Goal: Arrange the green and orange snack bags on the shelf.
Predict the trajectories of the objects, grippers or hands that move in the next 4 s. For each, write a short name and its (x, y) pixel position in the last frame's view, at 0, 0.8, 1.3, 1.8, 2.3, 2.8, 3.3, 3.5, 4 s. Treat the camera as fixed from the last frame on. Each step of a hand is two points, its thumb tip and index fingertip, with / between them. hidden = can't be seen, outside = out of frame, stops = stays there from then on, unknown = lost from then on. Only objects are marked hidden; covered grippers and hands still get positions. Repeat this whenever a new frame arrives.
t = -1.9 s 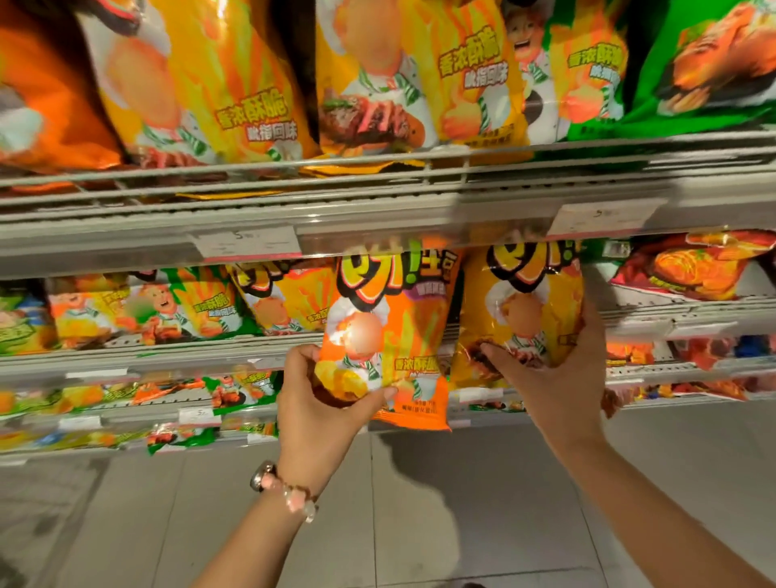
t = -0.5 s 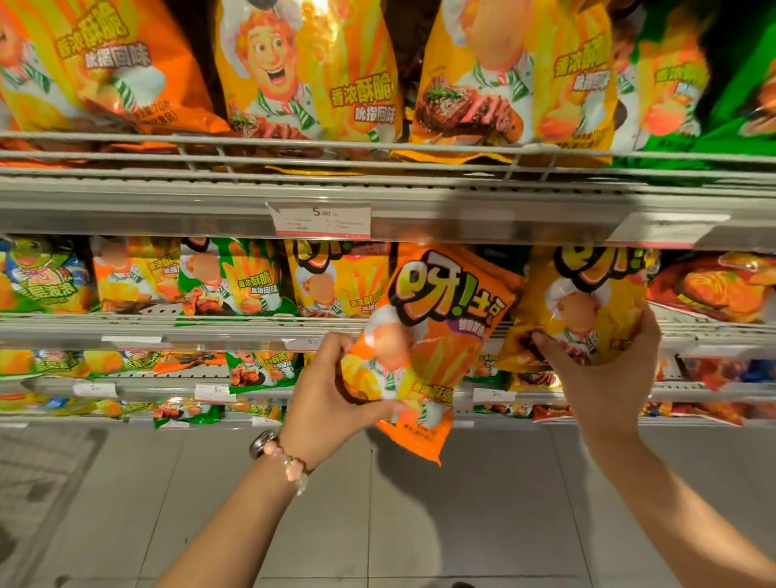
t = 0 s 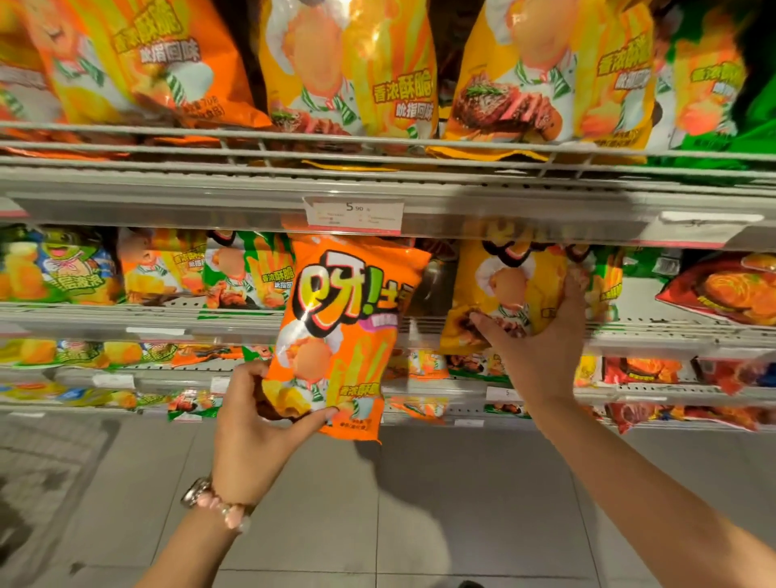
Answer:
orange potato stick bag: (339, 333) (293, 319) (313, 324) (329, 319) (346, 321) (289, 316) (231, 267) (251, 268) (274, 265)
yellow potato stick bag: (509, 291) (458, 277) (471, 274) stops
green potato stick bag: (246, 270) (246, 270) (246, 270) (246, 270) (251, 260) (113, 309) (49, 342) (78, 341) (144, 335)
left hand: (337, 415)/(289, 377) (304, 390)/(255, 359) (219, 337)/(225, 337) (267, 280)/(222, 265) (249, 246)/(221, 249) (114, 329)/(95, 308) (45, 378)/(4, 359) (71, 380)/(39, 356) (120, 375)/(119, 346)
right hand: (474, 311)/(551, 266) (422, 286)/(472, 263) (305, 359)/(343, 309) (316, 364)/(368, 305) (341, 366)/(377, 311) (281, 339)/(330, 297) (239, 256)/(280, 234) (260, 252)/(298, 232) (243, 280)/(292, 239)

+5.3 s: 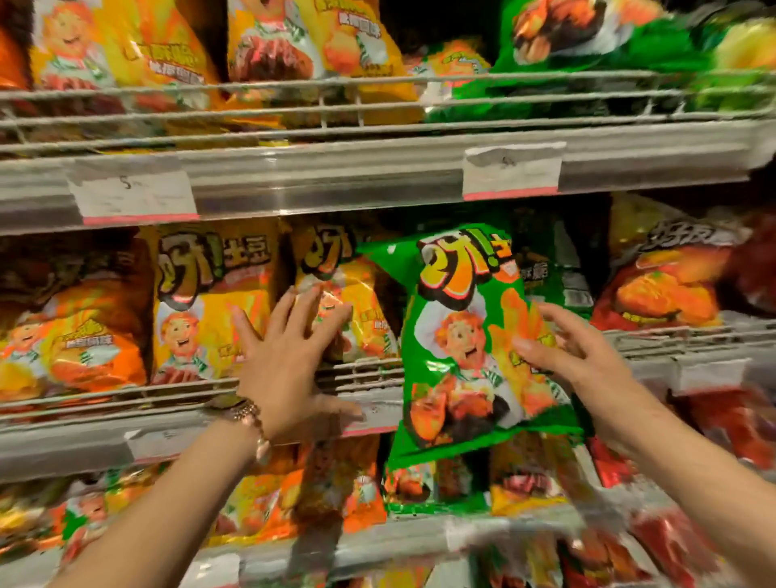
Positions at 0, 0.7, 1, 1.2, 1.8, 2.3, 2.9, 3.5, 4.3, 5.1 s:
green potato stick bag: (475, 342) (578, 261) (566, 264) (565, 270) (570, 266) stops
yellow potato stick bag: (531, 470) (531, 470) (531, 470) (531, 470) (531, 470) (531, 470) (523, 445) (469, 465) (408, 467) (353, 451)
orange potato stick bag: (333, 487) (333, 487) (333, 487) (333, 487) (333, 487) (333, 487) (333, 487) (345, 446) (283, 480) (247, 514)
left hand: (369, 415)/(349, 314) (377, 410)/(349, 313) (375, 409)/(347, 316) (372, 419)/(349, 305) (372, 464)/(383, 405) (408, 552)/(405, 451) (406, 556)/(404, 455) (357, 482)/(300, 456) (273, 512)/(239, 473) (230, 569)/(192, 527)
right hand: (510, 355)/(506, 308) (609, 259)/(607, 232) (596, 265)/(594, 251) (604, 285)/(608, 260) (595, 390)/(596, 350) (530, 454)/(572, 407) (525, 459)/(562, 424) (453, 495)/(506, 454) (387, 494)/(435, 457) (298, 507)/(342, 447)

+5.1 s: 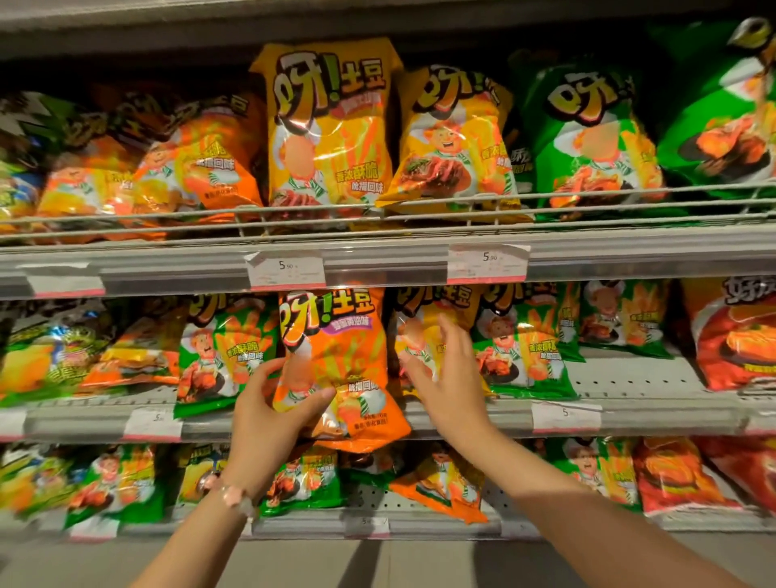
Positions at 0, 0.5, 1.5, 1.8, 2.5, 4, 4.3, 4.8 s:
orange potato stick bag: (339, 367) (334, 374) (287, 365) (233, 353) (243, 344) stops
green potato stick bag: (226, 352) (230, 344) (159, 349) (77, 366) (183, 367) (634, 334) (624, 336) (616, 334)
left hand: (335, 392)/(298, 357) (241, 359)/(183, 354) (189, 386)/(73, 351) (119, 406)/outside (198, 435)/(101, 378) (471, 419)/(471, 330) (478, 426)/(469, 332) (480, 427)/(468, 337)
right hand: (399, 349)/(438, 307) (355, 379)/(383, 323) (301, 365)/(337, 322) (243, 345)/(283, 319) (217, 338)/(264, 307) (664, 342)/(677, 309) (652, 345)/(659, 315) (655, 344)/(672, 317)

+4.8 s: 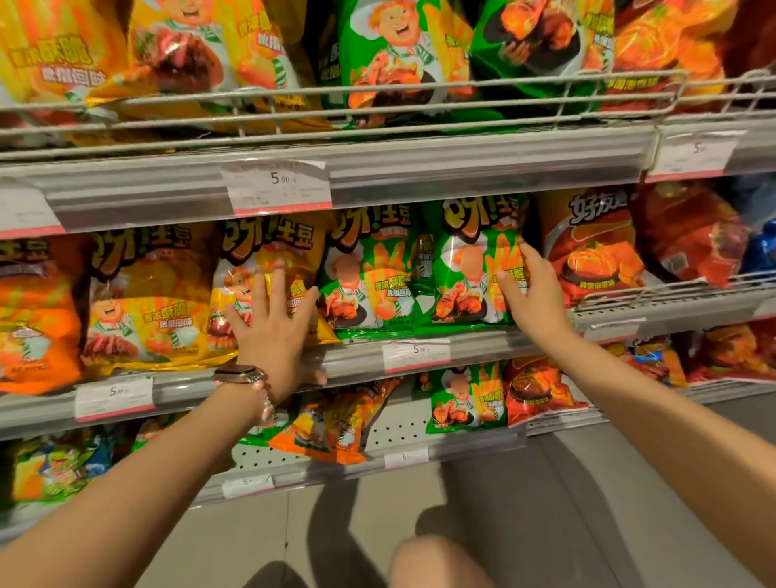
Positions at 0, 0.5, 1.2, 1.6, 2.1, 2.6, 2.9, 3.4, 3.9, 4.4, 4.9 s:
green potato stick bag: (477, 263) (478, 264) (485, 248) (485, 248) (485, 248) (485, 248) hidden hidden hidden hidden hidden
orange potato stick bag: (333, 422) (333, 422) (333, 422) (344, 423) (338, 429) (282, 444) (215, 463) (181, 463) (188, 449) (165, 433) (118, 431)
green and white turtle snack bag: (61, 467) (61, 467) (61, 467) (61, 467) (61, 467) (61, 467) (61, 467) (61, 467) (60, 459) outside outside
left hand: (329, 374)/(312, 280) (330, 371)/(311, 281) (285, 461)/(268, 424) (301, 435)/(293, 431) (298, 424)/(298, 432) (240, 453)/(258, 436) (162, 480)/(186, 461) (65, 467)/(58, 460) (84, 460)/(22, 442) outside outside
right hand: (499, 270)/(517, 240) (498, 267)/(524, 237) (350, 427)/(348, 412) (336, 419)/(359, 415) (339, 436)/(363, 409) (253, 468)/(288, 421) (146, 477)/(187, 459) (96, 491)/(145, 460) (123, 465)/(140, 445) (114, 433)/(120, 428) (77, 444)/(108, 431)

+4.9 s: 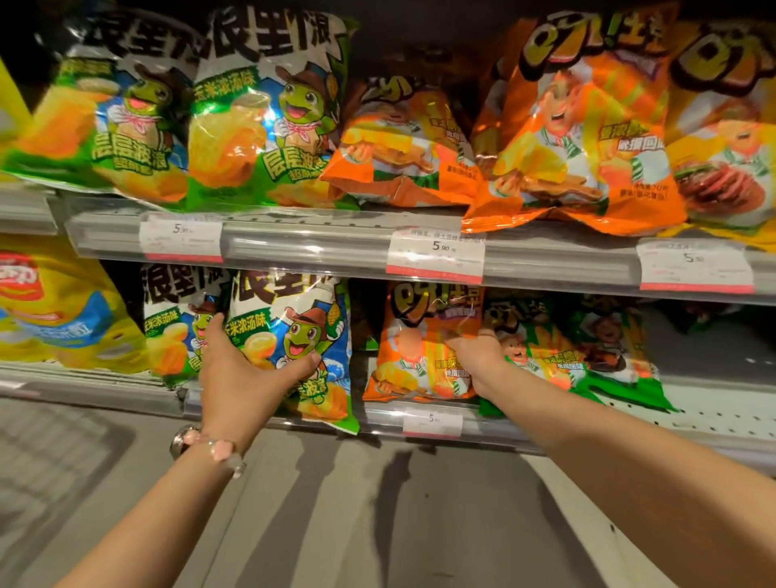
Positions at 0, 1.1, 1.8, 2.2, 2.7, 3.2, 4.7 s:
orange potato stick bag: (427, 342) (390, 350) stops
green and white turtle snack bag: (291, 346) (190, 343) (176, 366) (281, 343) (323, 336) (482, 360) hidden
green potato stick bag: hidden (319, 343) (348, 354) (447, 364) (526, 377) (691, 395) outside
left hand: (325, 358)/(229, 307) (227, 363)/(146, 332) (214, 387)/(146, 358) (313, 348)/(241, 321) (372, 334)/(329, 318) (719, 401)/(658, 374) outside/(772, 361)
right hand: (440, 339)/(458, 335) (303, 343)/(338, 334) (345, 333)/(380, 313) (451, 348)/(470, 325) (533, 364)/(546, 343) (741, 377)/(696, 352) outside

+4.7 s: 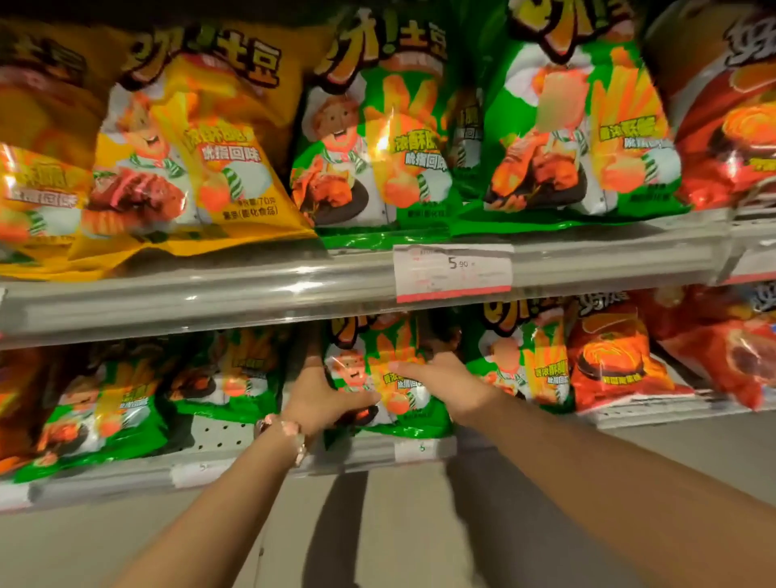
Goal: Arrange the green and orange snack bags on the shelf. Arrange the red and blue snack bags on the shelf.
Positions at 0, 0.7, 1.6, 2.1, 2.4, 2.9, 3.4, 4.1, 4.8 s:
green potato stick bag: (382, 376) (385, 366) (403, 375) stops
red Lay's chip bag: (721, 346) (721, 346) (731, 350) (713, 351) (774, 355) outside outside outside outside
left hand: (389, 396)/(340, 358) (378, 385)/(350, 369) (747, 340)/(708, 331) (749, 322)/(685, 333) outside/(754, 328) outside outside outside outside/(750, 344)
right hand: (386, 367)/(409, 363) (404, 403)/(415, 355) (734, 321)/(726, 304) (721, 323)/(707, 325) outside/(754, 338) outside outside outside (763, 310)/(761, 315)

